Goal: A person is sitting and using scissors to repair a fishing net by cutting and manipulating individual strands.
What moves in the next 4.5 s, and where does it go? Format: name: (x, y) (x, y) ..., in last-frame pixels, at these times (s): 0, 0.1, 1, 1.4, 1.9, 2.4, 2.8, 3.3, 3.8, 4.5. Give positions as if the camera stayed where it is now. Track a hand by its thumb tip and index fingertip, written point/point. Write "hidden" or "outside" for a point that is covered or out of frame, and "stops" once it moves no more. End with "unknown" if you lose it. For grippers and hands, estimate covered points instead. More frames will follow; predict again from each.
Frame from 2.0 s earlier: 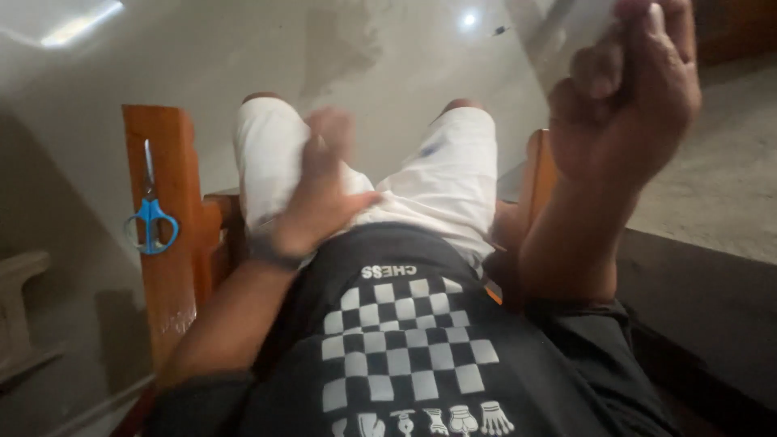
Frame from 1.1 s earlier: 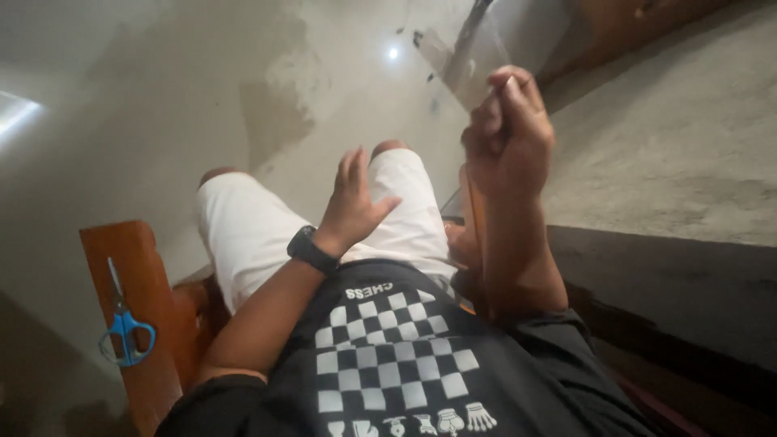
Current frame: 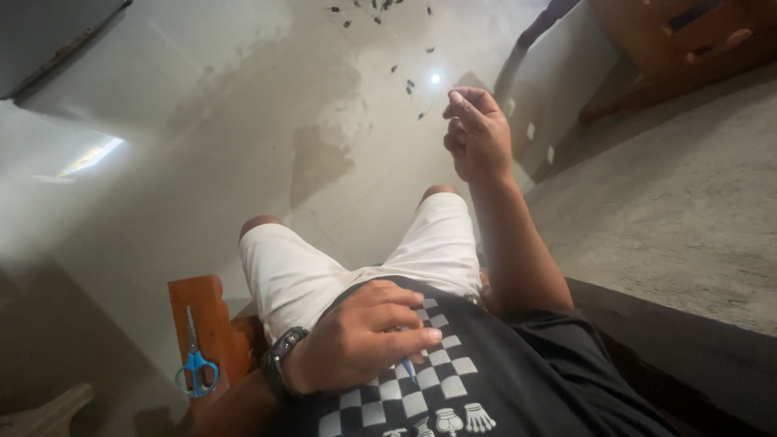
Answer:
blue netting needle: (409, 368) (413, 347) (555, 164) (524, 161) (567, 217) (570, 293) (630, 336) (644, 356) (677, 383) outside
clear fishing net with small weights: (425, 75) (430, 82) (534, 118) (545, 129) (520, 103) (479, 113) (464, 107) (477, 117) (440, 119) (434, 129)
left hand: (426, 350)/(435, 338) (424, 322)/(441, 314) (510, 151)/(522, 167) (516, 154)/(515, 176) (549, 208)/(578, 182) (538, 254)/(557, 266) (636, 340)/(641, 357) (646, 337)/(653, 358) (650, 348)/(677, 379) outside
right hand: (456, 94)/(456, 97) (463, 98)/(466, 105) (574, 177)/(575, 174) (565, 190)/(569, 187) (577, 183)/(566, 182) (510, 160)/(511, 164) (505, 149)/(502, 140) (532, 160)/(531, 161) (505, 161)/(501, 165) (513, 164)/(466, 172)

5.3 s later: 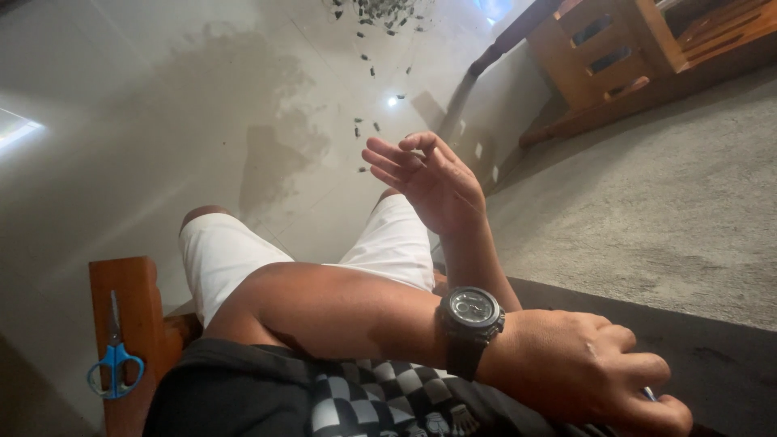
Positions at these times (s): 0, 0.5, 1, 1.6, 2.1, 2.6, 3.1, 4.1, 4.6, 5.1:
blue netting needle: (648, 395) (638, 403) (373, 184) (360, 164) (209, 282) (218, 318) (251, 322) (266, 243) (419, 212) (484, 210)
clear fishing net with small weights: (401, 107) (407, 108) (451, 115) (448, 114) (284, 152) (277, 180) (332, 205) (460, 148) (490, 149) (478, 143)
left hand: (644, 405)/(670, 410) (633, 400)/(654, 420) (360, 190)/(366, 182) (391, 146)/(391, 147) (207, 259)/(220, 247) (223, 297)/(237, 291) (262, 299)/(274, 298) (260, 245)/(281, 231) (414, 223)/(421, 217) (484, 221)/(471, 209)
right hand: (432, 155)/(407, 149) (425, 151)/(426, 157) (482, 160)/(494, 149) (490, 158)/(495, 144) (340, 167)/(335, 153) (328, 201)/(308, 191) (426, 237)/(375, 215) (509, 204)/(500, 188) (539, 194)/(533, 194) (519, 198)/(513, 196)

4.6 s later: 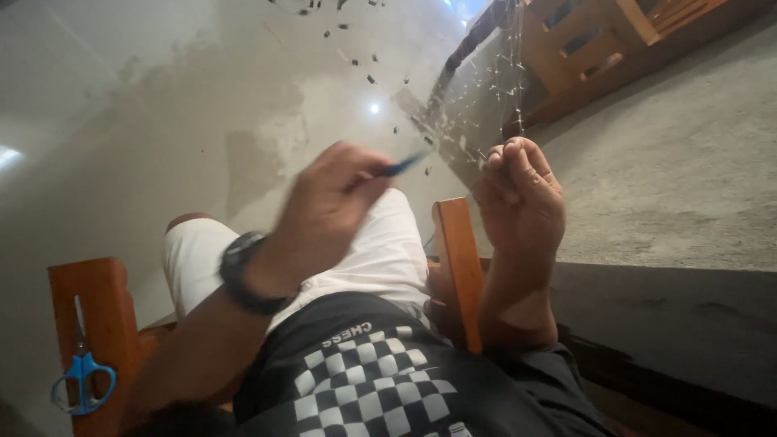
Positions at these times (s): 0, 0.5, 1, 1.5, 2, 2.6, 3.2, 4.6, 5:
blue netting needle: (391, 171) (456, 160) (431, 160) (345, 286) (368, 243) (368, 258) (364, 262) (271, 220) (314, 300)
clear fishing net with small weights: (461, 109) (447, 101) (415, 97) (389, 107) (403, 111) (432, 119) (430, 131) (441, 140) (439, 144)
left hand: (386, 182)/(394, 177) (457, 171)/(443, 161) (440, 167)/(429, 141) (351, 282)/(363, 267) (377, 238)/(383, 228) (381, 236)/(383, 231) (377, 245)/(382, 231) (285, 213)/(300, 221) (275, 272)/(311, 247)
right hand: (514, 151)/(509, 151) (494, 155)/(487, 153) (463, 165)/(458, 166) (421, 151)/(415, 144) (455, 152)/(448, 138) (471, 191)/(460, 182) (434, 195)/(444, 185) (448, 198)/(463, 193) (448, 196)/(465, 192)

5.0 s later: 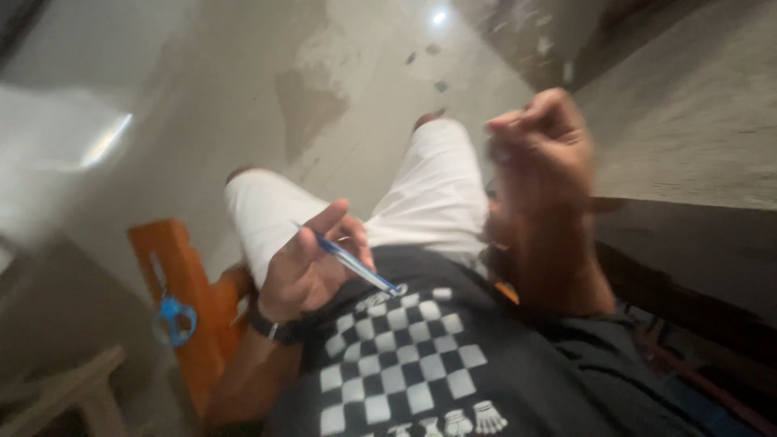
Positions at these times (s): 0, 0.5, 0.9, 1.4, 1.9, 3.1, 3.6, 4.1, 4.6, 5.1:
blue netting needle: (350, 260) (333, 242) (365, 250) (385, 257) (142, 223) (181, 252) (238, 114) (498, 127) (556, 89) (315, 223)
clear fishing net with small weights: (495, 55) (475, 78) (457, 88) (414, 94) (509, 61) (526, 41) (533, 40) (495, 28) outside outside
left hand: (307, 232)/(342, 202) (316, 202)/(364, 195) (362, 215)/(399, 223) (387, 227)/(421, 233) (69, 255)/(63, 230) (166, 260)/(163, 240) (254, 117)/(211, 91) (487, 133)/(499, 118) (568, 97)/(562, 85) (366, 208)/(365, 173)
right hand: (508, 128)/(532, 121) (525, 129)/(534, 120) (486, 112)/(501, 102) (459, 112)/(468, 104) (543, 122)/(562, 119) (556, 115)/(570, 101) (562, 132)/(556, 131) (541, 143)/(546, 136) (504, 131)/(510, 127) (526, 84)/(534, 76)

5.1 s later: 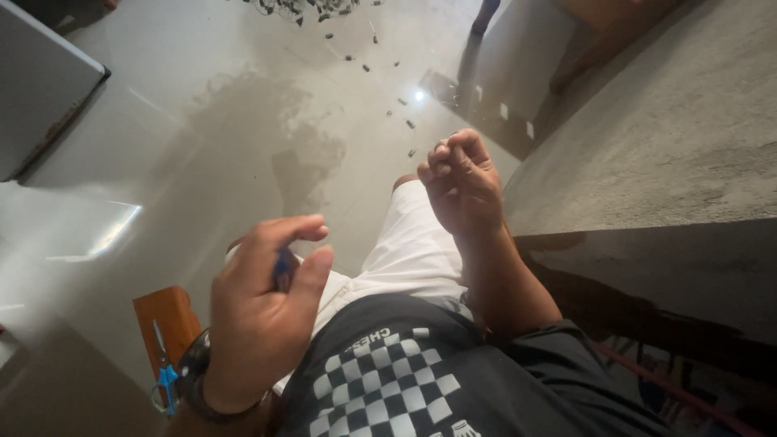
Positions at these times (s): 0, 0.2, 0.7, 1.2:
blue netting needle: (283, 267) (318, 256) (381, 248) (385, 232)
clear fishing net with small weights: (415, 95) (412, 103) (404, 103) (393, 108)
left hand: (324, 253)/(320, 226) (334, 259)/(331, 229) (388, 227)/(401, 204) (413, 198)/(399, 175)
right hand: (453, 150)/(456, 144) (453, 155)/(454, 150) (463, 166)/(463, 146) (454, 161)/(455, 153)

